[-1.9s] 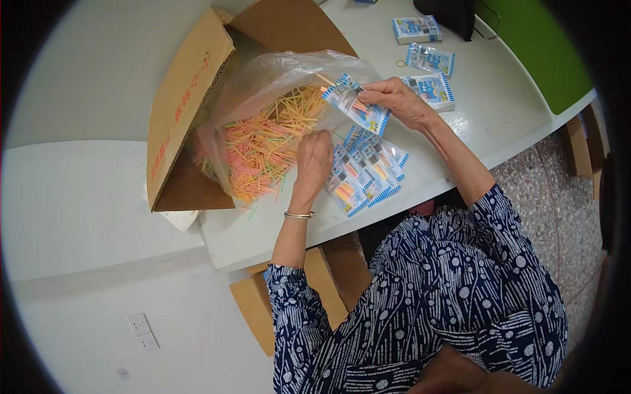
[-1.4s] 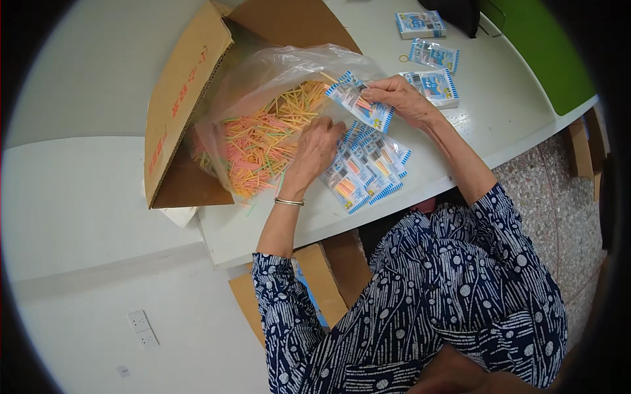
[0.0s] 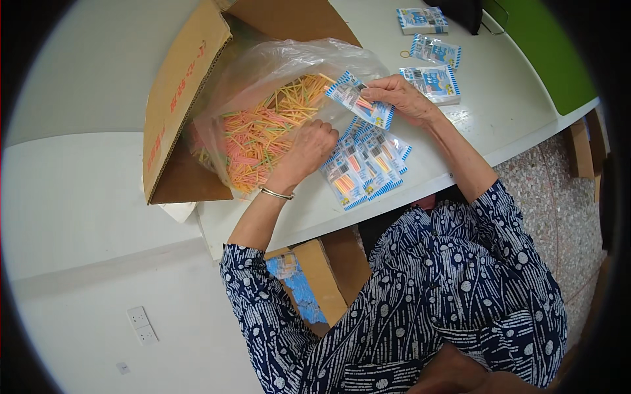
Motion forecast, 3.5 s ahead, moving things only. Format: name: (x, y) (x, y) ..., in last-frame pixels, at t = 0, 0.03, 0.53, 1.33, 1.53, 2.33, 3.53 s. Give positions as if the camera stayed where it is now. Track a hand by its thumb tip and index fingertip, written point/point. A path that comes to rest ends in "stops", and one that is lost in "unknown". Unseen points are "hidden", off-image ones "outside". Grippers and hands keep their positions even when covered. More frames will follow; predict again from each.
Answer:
blue and clear candy pouch: (361, 100) (359, 101) (357, 110) (354, 119) (353, 122) (354, 104) (365, 117)
left hand: (328, 143)/(328, 141) (328, 143)/(328, 140) (311, 132)/(311, 119) (326, 102)/(324, 90) (336, 108)/(335, 92) (281, 100)/(277, 97) (346, 108)/(345, 96)
right hand: (364, 94)/(355, 97) (364, 95)/(355, 97) (361, 103)/(354, 107) (356, 112)/(347, 113) (356, 112)/(346, 112) (362, 111)/(363, 117) (358, 119)/(354, 124)

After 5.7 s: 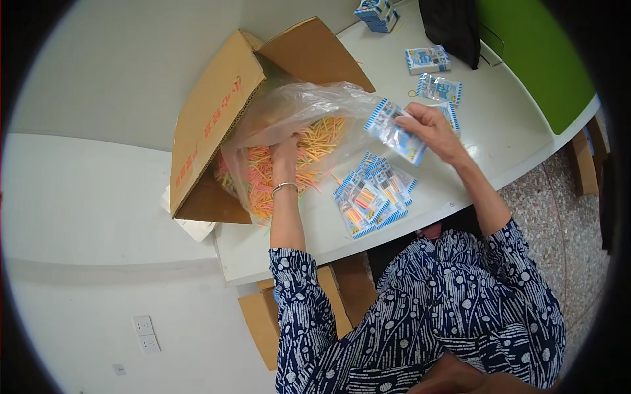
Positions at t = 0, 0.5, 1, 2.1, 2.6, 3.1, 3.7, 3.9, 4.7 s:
blue and clear candy pouch: (396, 131) (328, 127) (324, 126) (362, 157) (367, 160) (373, 167) (375, 165) (373, 163) (367, 164)
bunch of colored candy sticks: hidden hidden (339, 111) (317, 140) (312, 142) (328, 138) (332, 142) (335, 143) (370, 166)
left hand: (283, 120)/(288, 116) (312, 121)/(317, 116) (313, 119)/(316, 113) (307, 126)/(314, 126) (303, 129)/(311, 130) (331, 126)/(343, 129) (342, 139)/(352, 136) (345, 140)/(349, 130) (355, 149)/(353, 137)
right hand: (398, 121)/(401, 131) (334, 111)/(328, 113) (329, 111)/(324, 114) (359, 152)/(374, 154) (366, 148)/(376, 157) (370, 156)/(369, 162) (372, 155)/(368, 161) (370, 154)/(364, 159) (368, 173)/(365, 172)

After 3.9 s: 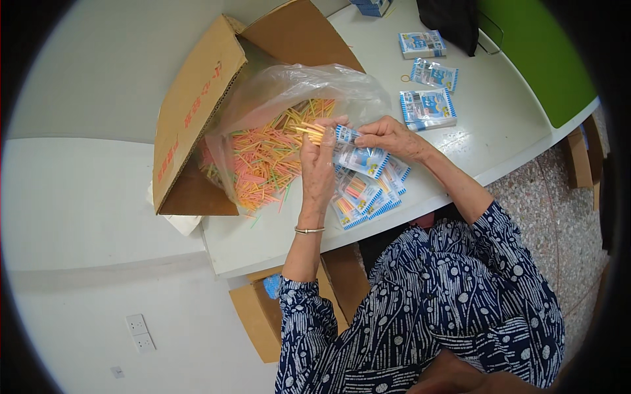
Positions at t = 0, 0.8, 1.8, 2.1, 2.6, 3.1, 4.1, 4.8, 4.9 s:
blue and clear candy pouch: (361, 153) (354, 154) (352, 194) (353, 195) (364, 186) (364, 188) (366, 185) hidden hidden
stack of filled candy pouches: (369, 193) (369, 193) (367, 184) (361, 184) (365, 184) (365, 189) (363, 187) (363, 177) (364, 173)
bunch of colored candy sticks: (318, 133) (357, 156) hidden hidden hidden hidden hidden hidden hidden
left hand: (330, 129)/(334, 118) (341, 138)/(338, 126) (346, 181)/(335, 167) (350, 209)/(323, 197) (373, 199)/(342, 187) (369, 201)/(336, 183) (369, 196)/(338, 175) (372, 187)/(339, 161) (373, 187)/(344, 160)
right hand: (357, 143)/(350, 148) (355, 163)/(352, 162) (390, 160)/(394, 142) (374, 174)/(387, 155) (370, 188)/(375, 158) (374, 191)/(371, 167) (380, 192)/(375, 157) (381, 189)/(367, 141) (380, 188)/(366, 143)

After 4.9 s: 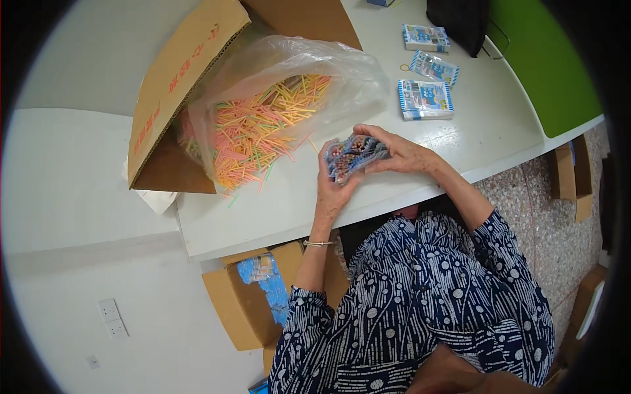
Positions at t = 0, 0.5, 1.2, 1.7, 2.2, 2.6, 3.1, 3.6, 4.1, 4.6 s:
blue and clear candy pouch: (425, 98) (425, 98) (425, 98) (425, 98) (425, 98) (425, 98) (425, 98) (418, 99) (381, 143) (363, 162)
stack of filled candy pouches: (355, 157) (347, 150) (341, 170) (302, 213) (240, 283) (251, 269) (254, 271) (254, 270) (255, 284) (255, 284)
left hand: (361, 173)/(333, 143) (363, 175)/(329, 136) (354, 175)/(332, 129) (344, 189)/(328, 167) (253, 278)/(240, 276) (276, 258)/(260, 253) (269, 258)/(246, 262) (251, 263)/(234, 266) (367, 151)/(357, 135) (349, 156)/(345, 151)
right hand: (369, 175)/(357, 128) (369, 183)/(355, 129) (358, 193)/(348, 142) (364, 192)/(352, 125) (366, 184)/(351, 126) (369, 181)/(357, 127) (401, 122)/(405, 91) (424, 94)/(425, 89) (395, 141)/(395, 131) (368, 159)/(369, 155)

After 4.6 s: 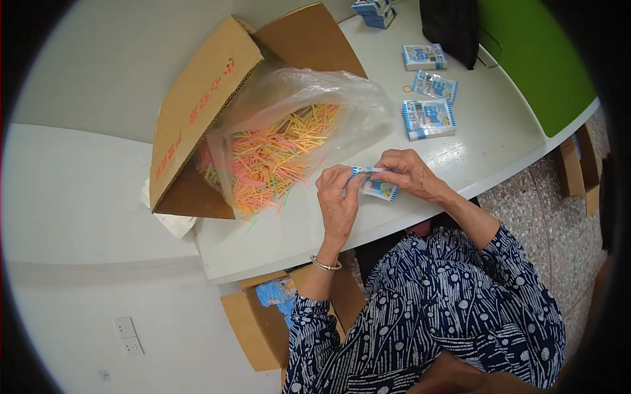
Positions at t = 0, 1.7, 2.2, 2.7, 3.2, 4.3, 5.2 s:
blue and clear candy pouch: (375, 182) (369, 172) (348, 131) (349, 136) (340, 126) (362, 160) (369, 167)
bunch of colored candy sticks: hidden (264, 136) (305, 139) (324, 148) (290, 128) (309, 130) (325, 143)
left hand: (361, 177)/(357, 173) (278, 136)/(277, 122) (299, 127)/(310, 128) (330, 140)/(331, 132) (283, 114)/(285, 110) (298, 115)/(313, 112) (329, 134)/(341, 133)
right hand: (379, 179)/(380, 175) (374, 168)/(379, 175) (357, 133)/(346, 133) (347, 138)/(339, 134) (342, 126)/(341, 131) (367, 157)/(366, 164) (373, 162)/(371, 167)

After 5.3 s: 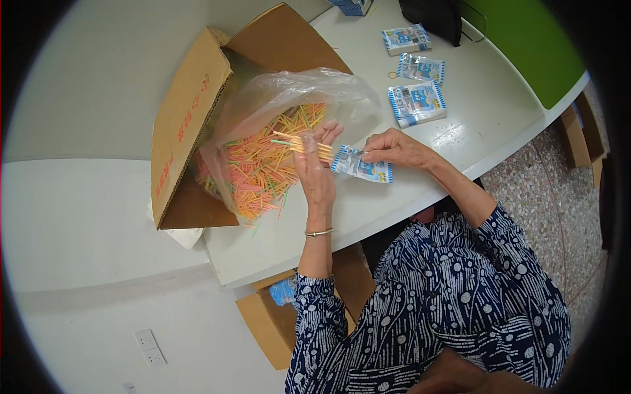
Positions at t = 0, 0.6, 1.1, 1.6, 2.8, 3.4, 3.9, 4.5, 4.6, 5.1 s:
blue and clear candy pouch: (362, 164) (364, 169) (366, 170) (359, 167) (371, 171) (398, 162) (388, 169) (395, 179) (388, 176) (383, 184)
bunch of colored candy sticks: (306, 146) (319, 154) (326, 156) (360, 167) hidden hidden hidden hidden hidden hidden
left hand: (309, 136)/(322, 131) (323, 143)/(336, 138) (336, 148)/(342, 147) (350, 155)/(334, 136) (367, 168)/(350, 146) (361, 157)/(361, 143) (345, 135)/(336, 122) (388, 171)/(386, 158) (383, 171)/(380, 157) (299, 138)/(293, 123)
right hand: (365, 159)/(365, 162) (368, 164)/(365, 165) (367, 164)/(362, 165) (365, 157)/(357, 155) (374, 181)/(376, 181) (404, 170)/(406, 170) (395, 173)/(399, 174) (394, 182)/(401, 182) (395, 180)/(402, 178) (418, 99)/(418, 85)

